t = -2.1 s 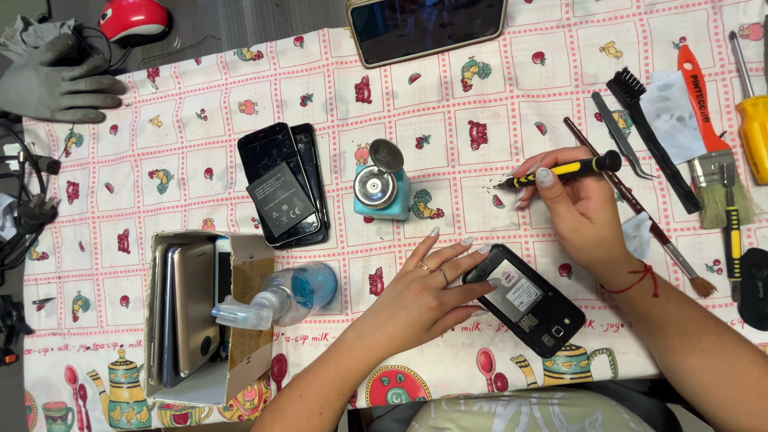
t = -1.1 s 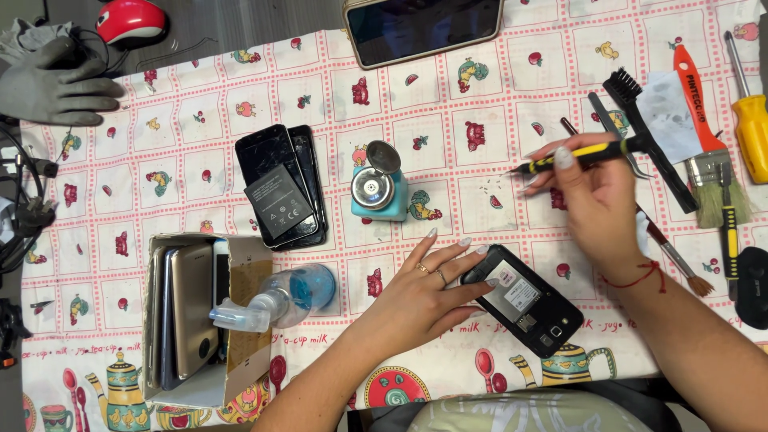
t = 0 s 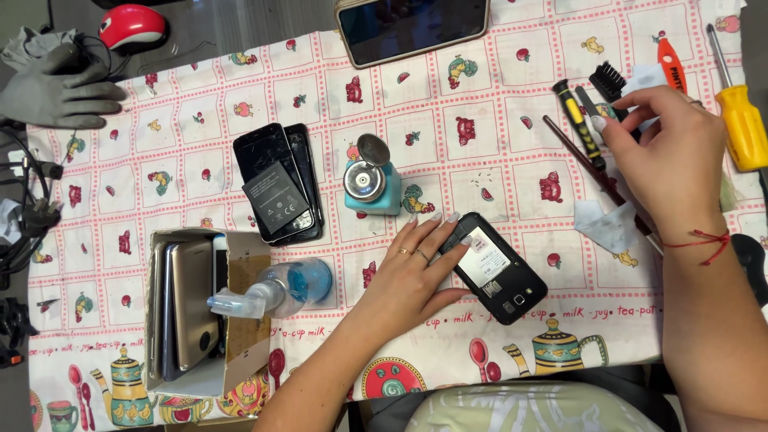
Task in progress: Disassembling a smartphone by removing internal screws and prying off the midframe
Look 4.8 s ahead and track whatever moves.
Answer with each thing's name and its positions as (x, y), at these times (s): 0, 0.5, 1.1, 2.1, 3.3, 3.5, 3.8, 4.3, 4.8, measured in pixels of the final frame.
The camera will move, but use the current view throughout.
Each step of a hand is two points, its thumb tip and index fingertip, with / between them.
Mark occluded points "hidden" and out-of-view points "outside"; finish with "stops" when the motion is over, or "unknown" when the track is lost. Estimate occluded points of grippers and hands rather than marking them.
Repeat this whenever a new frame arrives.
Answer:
black smartphone with open back: (493, 268) (498, 272) (513, 283) (483, 264) (479, 261) (482, 255) (475, 251) (475, 245) (475, 243)
black and yellow double-ended pry tool: (716, 220) (716, 220) (716, 220) (716, 220) (737, 186) (742, 177) (603, 115) (580, 137) (594, 157)
black plastic phone midframe: (500, 277) (506, 281) (522, 283) (485, 254) (480, 251) (483, 245) (475, 241) stops
left hand: (469, 291)/(467, 246) (482, 308)/(495, 260) (518, 317)/(510, 252) (495, 253)/(474, 230) (490, 263)/(474, 219) (492, 262)/(474, 213) (484, 254)/(472, 207) (485, 249)/(476, 211) (485, 250)/(475, 218)
right hand: (611, 124)/(616, 110) (615, 117)/(613, 110) (705, 78)/(716, 77) (731, 90)/(753, 93) unknown

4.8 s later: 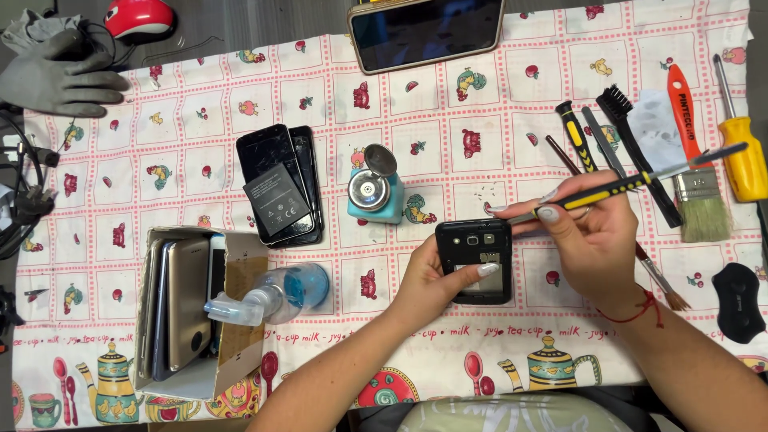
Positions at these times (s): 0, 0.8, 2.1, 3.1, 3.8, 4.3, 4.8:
black and yellow double-ended pry tool: (604, 192) (584, 172) (563, 181) (541, 186) (531, 194) (525, 198) (534, 200)
left hand: (485, 270)/(477, 236) (485, 271)/(478, 239) (481, 262)/(469, 223) (481, 265)/(473, 224) (480, 263)/(472, 221) (481, 256)/(467, 226) (478, 253)/(464, 222)
right hand: (544, 205)/(558, 199) (546, 196)/(547, 190) (523, 202)/(531, 204) (514, 215)/(511, 213) (506, 231)/(509, 226) (499, 230)/(498, 221) (503, 223)/(503, 214)

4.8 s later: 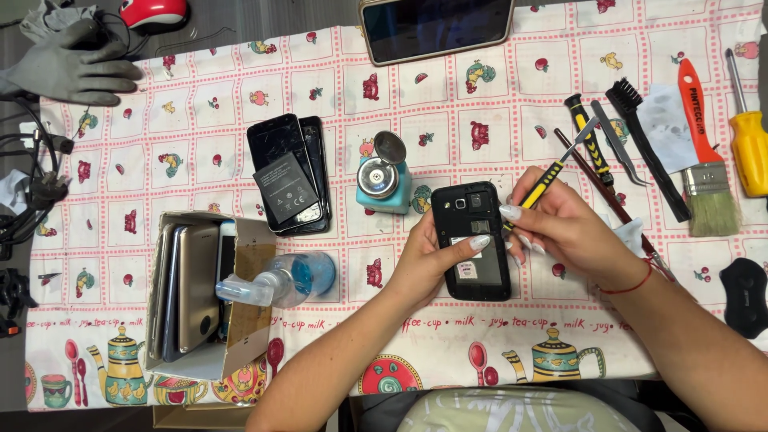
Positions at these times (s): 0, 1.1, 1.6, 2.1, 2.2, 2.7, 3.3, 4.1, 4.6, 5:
black smartphone with open back: (472, 241) (479, 259) (472, 247) (471, 245) (473, 249) (479, 261) (459, 237) (475, 247) (479, 243) (481, 242)
black and yellow double-ended pry tool: (541, 186) (541, 203) (543, 212) (548, 205) (550, 207) (540, 214) (546, 235) (533, 232) (530, 238) (532, 239)
black plastic phone midframe: (470, 233) (479, 249) (471, 238) (470, 236) (472, 241) (479, 251) (461, 228) (476, 239) (480, 236) (482, 235)
left hand: (485, 241)/(471, 210) (485, 262)/(484, 224) (482, 245)/(469, 215) (481, 244)/(470, 211) (486, 249)/(476, 214) (486, 262)/(481, 224) (468, 233)/(453, 206) (484, 254)/(471, 214) (447, 219)/(474, 202) (444, 220)/(485, 207)
right hand: (510, 211)/(510, 202) (515, 243)/(522, 230) (507, 241)/(512, 233) (510, 236)/(516, 230) (512, 236)/(515, 230) (510, 254)/(520, 246) (494, 260)/(503, 253) (494, 227)/(518, 217) (501, 237)/(518, 225) (512, 233)/(525, 220)

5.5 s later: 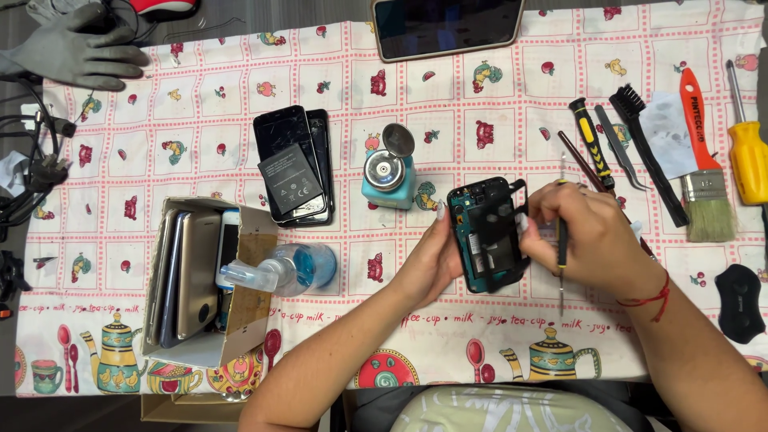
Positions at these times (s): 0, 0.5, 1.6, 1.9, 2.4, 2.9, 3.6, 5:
black smartphone with open back: (479, 238) (490, 241) (490, 243) (493, 245) (496, 247) (497, 246) (496, 246) (504, 240)
black and yellow double-ended pry tool: (562, 239) (668, 198) (702, 152) (709, 143) (707, 141) (721, 128) (748, 109) (730, 133)
black plastic phone midframe: (494, 233) (612, 212) (610, 184) (624, 177) (618, 174) (635, 164) (660, 145) (668, 165)
left hand: (447, 209)/(492, 201) (449, 211)/(491, 207) (460, 216)/(485, 203) (495, 263)/(491, 216) (487, 252)/(491, 222) (484, 260)/(491, 224) (482, 265)/(491, 226) (487, 277)/(500, 220)
right hand: (529, 226)/(549, 217) (592, 189)/(630, 155) (639, 160)/(663, 139) (652, 149)/(675, 135) (649, 146)/(669, 134) (668, 137)/(693, 127) (698, 124)/(726, 111) (696, 109)/(713, 108)

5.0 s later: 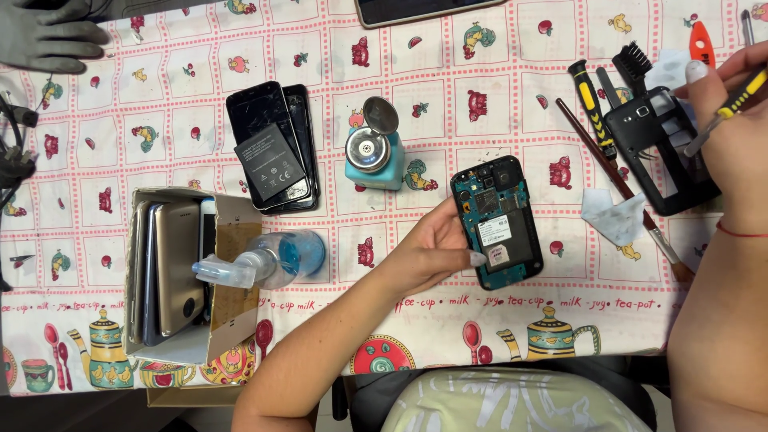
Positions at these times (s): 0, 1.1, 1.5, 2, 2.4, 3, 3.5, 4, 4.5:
black smartphone with open back: (497, 222) (505, 233) (505, 236) (506, 233) (507, 233) (506, 230) (502, 231) (503, 237) (508, 244)
black and yellow double-ended pry tool: (743, 96) (642, 148) (598, 184) (588, 179) (613, 156) (614, 125) (575, 162) stops
black plastic phone midframe: (664, 150) (664, 150) (664, 150) (664, 150) (664, 150) (664, 150) (664, 150) (664, 150) (721, 144)
left hand: (479, 262)/(492, 201) (478, 274)/(501, 206) (476, 276)/(501, 209) (481, 271)/(504, 203) (480, 266)/(501, 200) (480, 256)/(501, 196) (475, 246)/(490, 195) (478, 249)/(495, 199) (482, 257)/(503, 208)
right hand: (705, 70)/(724, 68) (586, 142)/(584, 138) (546, 179)/(538, 187) (535, 174)/(537, 191) (561, 146)/(561, 143) (598, 156)/(642, 177) (716, 94)/(726, 102) (734, 103)/(759, 102) (634, 120)/(632, 99)

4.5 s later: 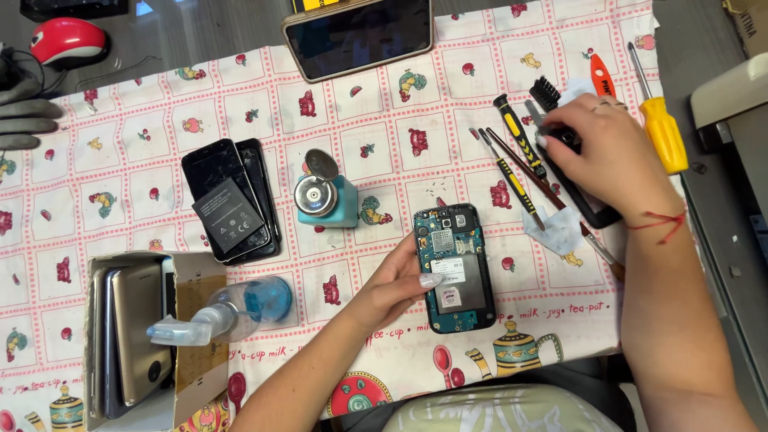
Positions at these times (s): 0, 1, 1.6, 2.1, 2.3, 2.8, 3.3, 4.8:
black smartphone with open back: (455, 268) (424, 250) (422, 250) (430, 252) (431, 252) (433, 254) (427, 248) (416, 238)
black plastic phone midframe: (581, 172) (655, 216) (510, 277) stops
curved metal tweezers: (534, 115) (534, 115) (534, 115) (553, 149) (547, 165) (551, 148) (496, 182) (487, 225)
left hand: (432, 283)/(448, 234) (410, 256)/(413, 220) (414, 258)/(414, 222) (426, 266)/(426, 218) (433, 269)/(425, 218) (435, 265)/(427, 221) (429, 259)/(421, 220) (420, 246)/(401, 212)
right hand: (550, 143)/(546, 125) (622, 169)/(650, 165) (539, 173)/(547, 168) (556, 175)/(571, 181) (555, 178)/(563, 167) (548, 167)/(536, 132) (493, 185)/(487, 180) (466, 261)/(471, 248)

